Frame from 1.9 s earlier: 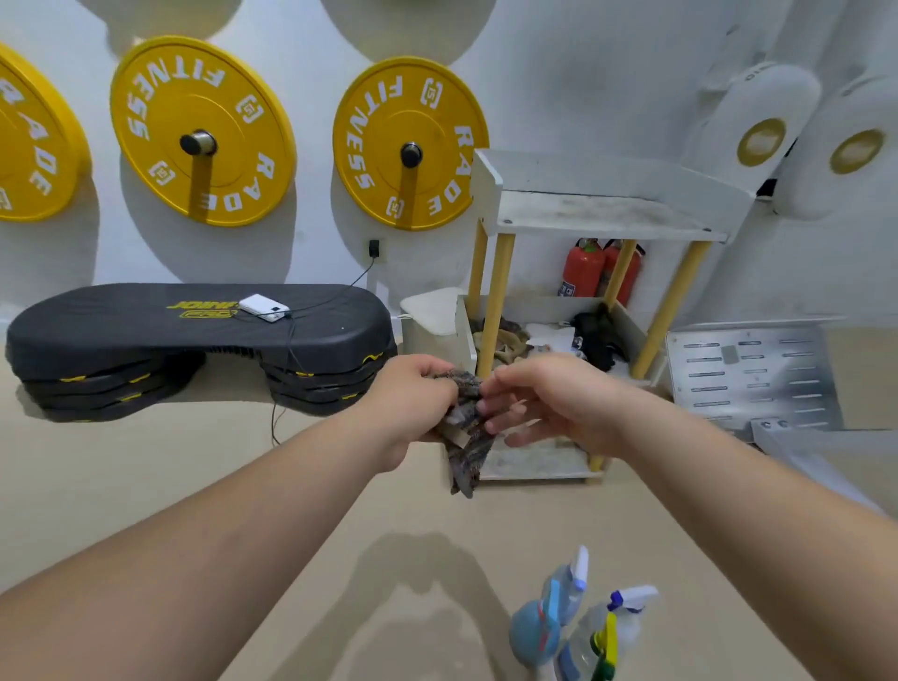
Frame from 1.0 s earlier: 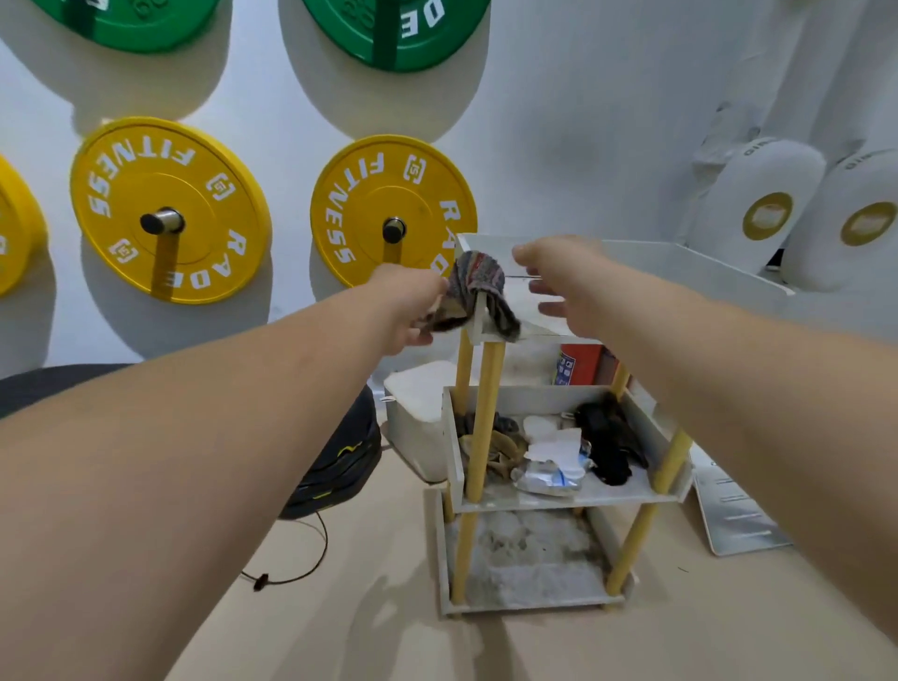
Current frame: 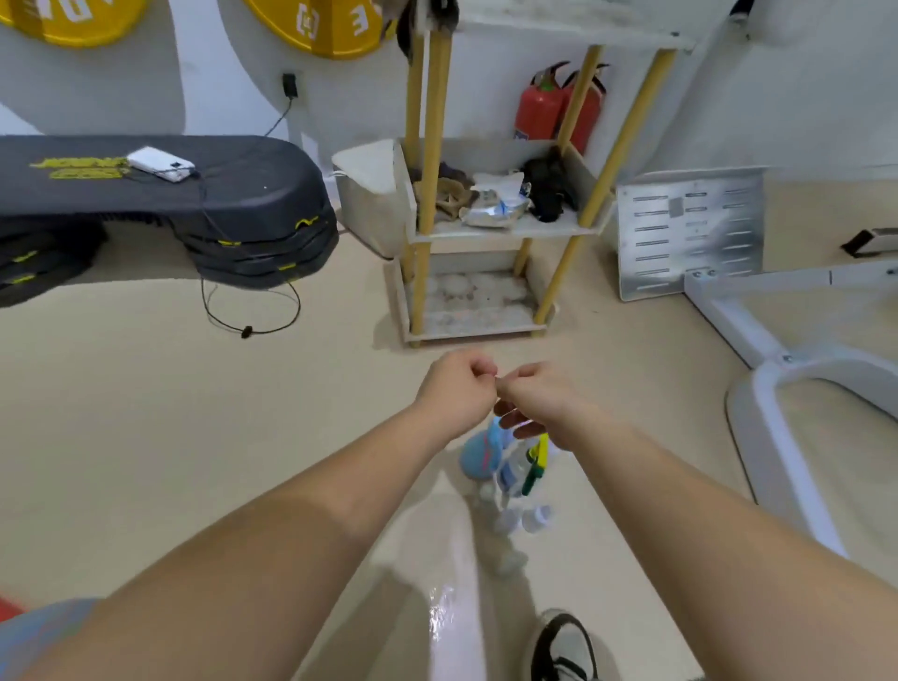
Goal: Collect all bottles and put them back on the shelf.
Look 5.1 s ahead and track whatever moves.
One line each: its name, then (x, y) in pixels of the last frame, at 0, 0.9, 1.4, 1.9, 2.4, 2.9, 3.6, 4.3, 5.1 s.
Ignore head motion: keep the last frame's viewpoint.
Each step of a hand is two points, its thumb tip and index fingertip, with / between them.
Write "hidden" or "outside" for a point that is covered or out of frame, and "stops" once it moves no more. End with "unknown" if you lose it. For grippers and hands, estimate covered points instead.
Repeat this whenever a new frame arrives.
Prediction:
blue spray bottle with blue trigger: (481, 452) (481, 452) (488, 455) (479, 453) hidden hidden outside outside outside
pale blue spray bottle with white trigger: (509, 424) (509, 424) (509, 424) (507, 420) (471, 310) outside outside outside outside
white spray bottle with dark blue nozzle: (557, 433) (557, 433) (565, 421) (555, 405) (515, 326) outside outside outside outside
clear spray bottle with yellow-green trigger: (522, 469) (522, 469) (524, 468) (526, 457) (516, 380) outside outside outside outside
left hand: (481, 380)/(499, 381) (508, 433)/(488, 407) (519, 409)/(519, 398) (517, 393)/(517, 392) (482, 295)/(487, 271) outside outside outside outside
right hand: (492, 391)/(495, 400) (533, 434)/(561, 445) (541, 430)/(583, 424) (539, 401)/(541, 405) (527, 307)/(530, 299) outside outside outside outside

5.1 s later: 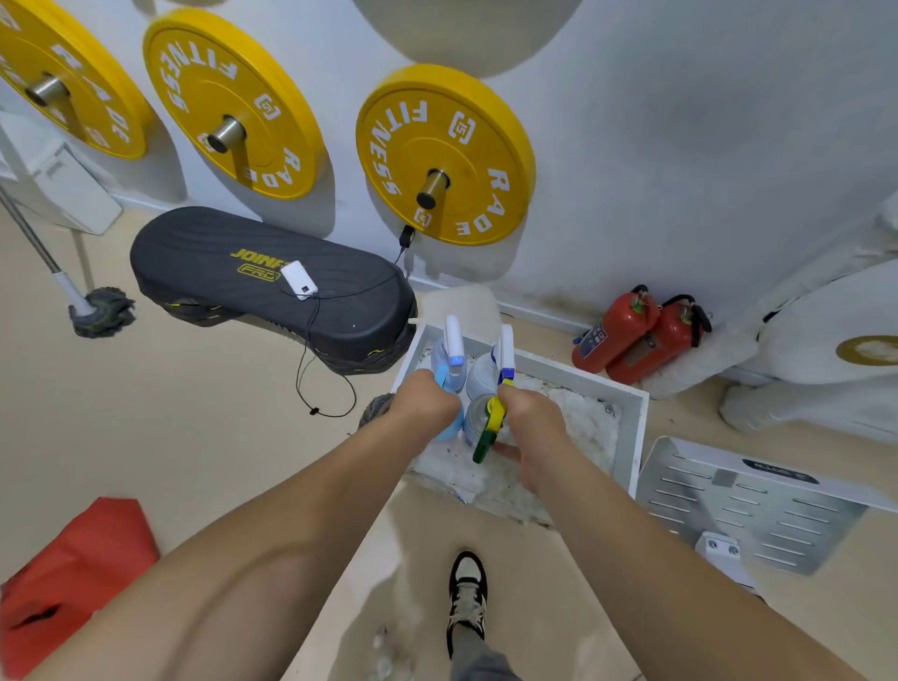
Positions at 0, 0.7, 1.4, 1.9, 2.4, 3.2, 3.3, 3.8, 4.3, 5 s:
small clear bottle with purple label: (380, 638) (380, 638) (380, 638) (380, 638) (380, 638) (395, 641) (411, 654) outside (640, 494) (617, 403)
small white bottle: (406, 678) (406, 678) (406, 678) (404, 674) outside outside outside outside hidden hidden
small white bottle: (376, 680) (376, 680) (376, 680) hidden hidden outside outside outside hidden hidden
left hand: (447, 397)/(434, 388) (354, 547)/(355, 544) outside outside/(390, 658) outside/(380, 667) (366, 642)/(359, 639) (375, 649)/(371, 643) outside (634, 485)/(620, 466) (592, 410)/(589, 404)
right hand: (500, 391)/(498, 401) (444, 581)/(434, 577) outside outside/(400, 664) (413, 649)/(411, 663) (398, 642)/(394, 645) (413, 658)/(408, 657) outside (643, 500)/(624, 492) (626, 397)/(620, 395)

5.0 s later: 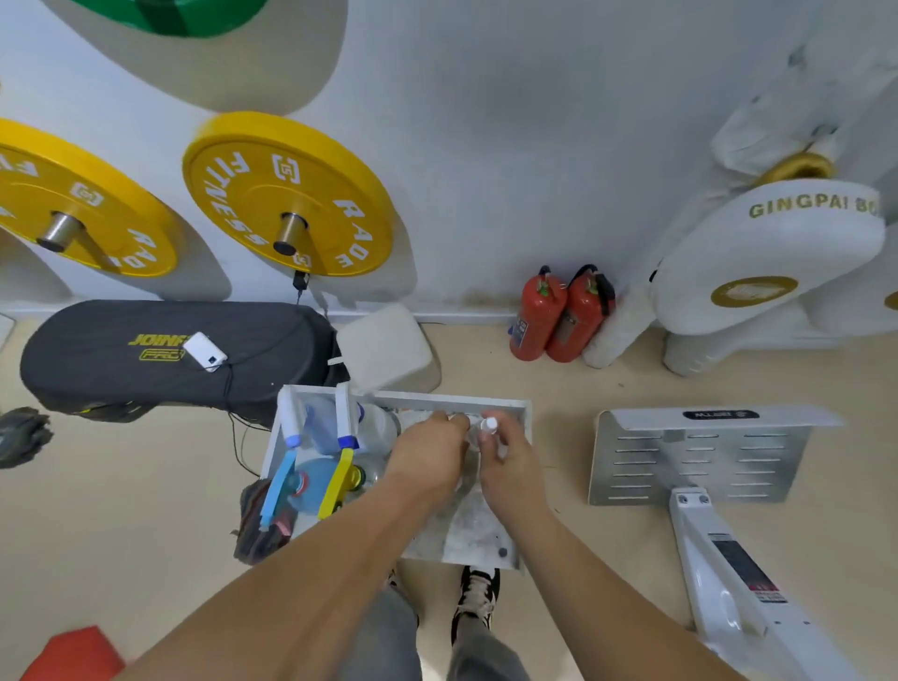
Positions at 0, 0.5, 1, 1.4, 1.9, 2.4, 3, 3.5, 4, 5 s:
blue spray bottle with blue trigger: (306, 484) (306, 484) (306, 484) (306, 484) (306, 484) (306, 484) (306, 484) (306, 484) (332, 486) (312, 474)
pale blue spray bottle with white trigger: (309, 424) (309, 424) (309, 424) (309, 424) (307, 404) (309, 415) (302, 417) (296, 416) (280, 411) (280, 411)
small clear bottle with purple label: (488, 427) (479, 450) hidden hidden hidden hidden hidden hidden (478, 449) (478, 449)
left hand: (460, 444)/(459, 437) (469, 466)/(454, 419) (430, 444)/(429, 411) (255, 370)/(262, 357) (293, 418)/(290, 419) (272, 414)/(303, 393) (273, 412)/(300, 401) (268, 410)/(291, 370) (296, 502)/(290, 470) (255, 455)/(282, 439)
right hand: (485, 424)/(476, 425) (483, 458)/(493, 432) (478, 435)/(477, 420) (352, 395)/(351, 385) (343, 404)/(363, 390) (347, 426)/(319, 400) (332, 413)/(340, 386) (329, 420)/(337, 377) (357, 487)/(338, 434) (318, 475)/(315, 460)

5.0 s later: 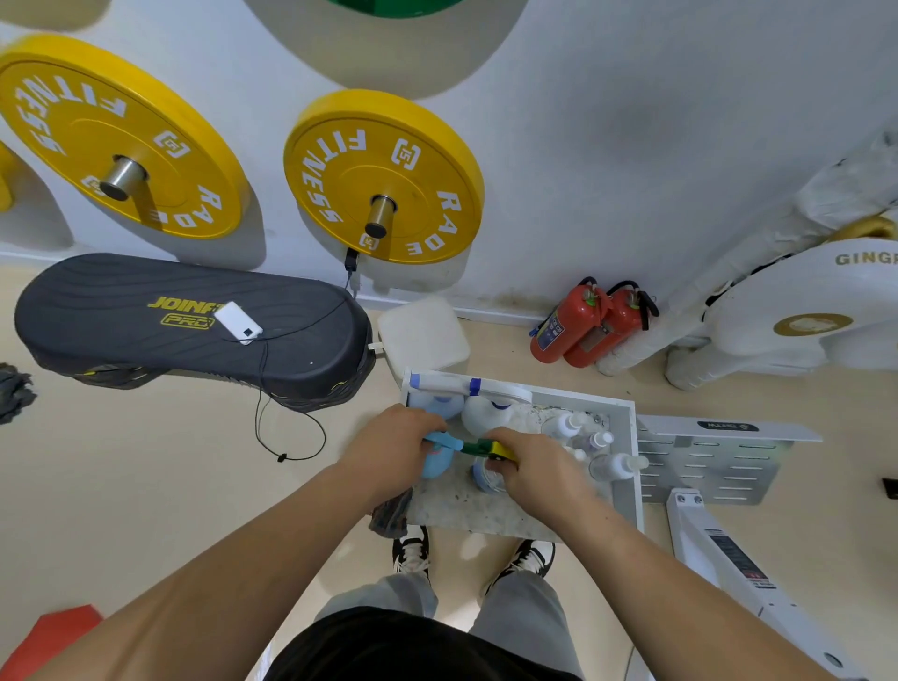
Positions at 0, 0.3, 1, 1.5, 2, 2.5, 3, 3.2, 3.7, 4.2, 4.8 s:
blue spray bottle with blue trigger: (436, 455) (438, 454) (437, 447) (469, 445) (514, 441) stops
clear spray bottle with yellow-green trigger: (490, 465) (485, 460) (481, 456) (495, 458) (528, 457) stops
small white bottle: (616, 466) (616, 466) (616, 466) (675, 461) (721, 457) (748, 441) (730, 454) (750, 442) (784, 410) (786, 376) (811, 371)
small white bottle: (561, 424) (561, 424) (561, 424) (568, 424) (573, 424) (578, 424) (580, 415) (578, 417) (563, 411) (552, 406) hidden
left hand: (429, 434)/(443, 420) (428, 432)/(441, 423) (432, 429)/(441, 416) (497, 403)/(493, 392) (595, 406)/(601, 398) (570, 417)/(573, 418) (581, 371)/(553, 390) (575, 379)/(553, 392) (549, 384)/(561, 385) (537, 393)/(546, 387) (629, 425)/(626, 399)
right hand: (493, 455)/(481, 442) (493, 449)/(480, 441) (485, 444)/(474, 433) (513, 451)/(512, 413) (656, 453)/(646, 431) (632, 457)/(613, 432) (635, 453)/(625, 441) (650, 433)/(643, 427) (661, 406)/(656, 399) (654, 376)/(649, 370) (663, 331)/(667, 353)

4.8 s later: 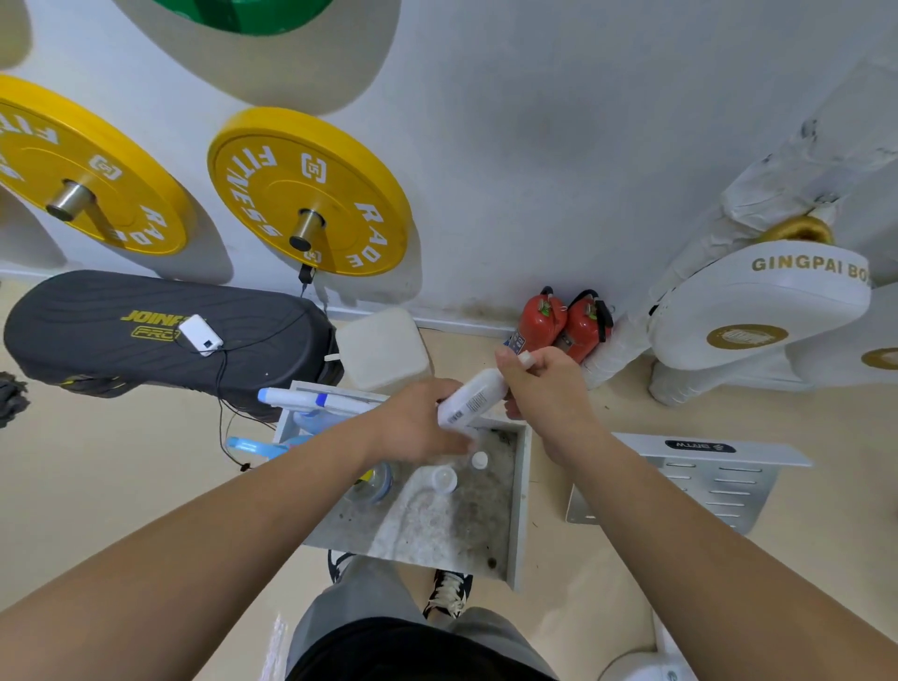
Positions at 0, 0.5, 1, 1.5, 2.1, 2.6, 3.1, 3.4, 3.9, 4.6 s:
small clear bottle with purple label: (480, 461) (480, 461) (480, 461) (480, 461) (479, 464) (474, 485) (481, 494) (469, 495) (475, 496) (464, 489)
small white bottle: (477, 395) (463, 408) (450, 420) (441, 430) hidden hidden hidden hidden hidden (446, 438)
small white bottle: (443, 480) (443, 480) (443, 480) (442, 480) (440, 487) (432, 484) (439, 475) (438, 479) (414, 499) (411, 484)
left hand: (470, 446)/(472, 418) (462, 436)/(467, 428) (407, 476)/(412, 478) (430, 483)/(430, 457) (434, 446)/(439, 451) (416, 442)/(436, 443) (427, 426)/(448, 407) (443, 428)/(449, 421) (434, 450)/(447, 439) (399, 481)/(434, 474)
right hand: (501, 345)/(515, 369) (478, 374)/(476, 377) (457, 411)/(455, 405) (444, 429)/(442, 402) (478, 463)/(471, 453) (480, 454)/(479, 460) (471, 444)/(468, 456) (458, 447)/(455, 457) (472, 453)/(474, 462) (467, 474)/(466, 482)

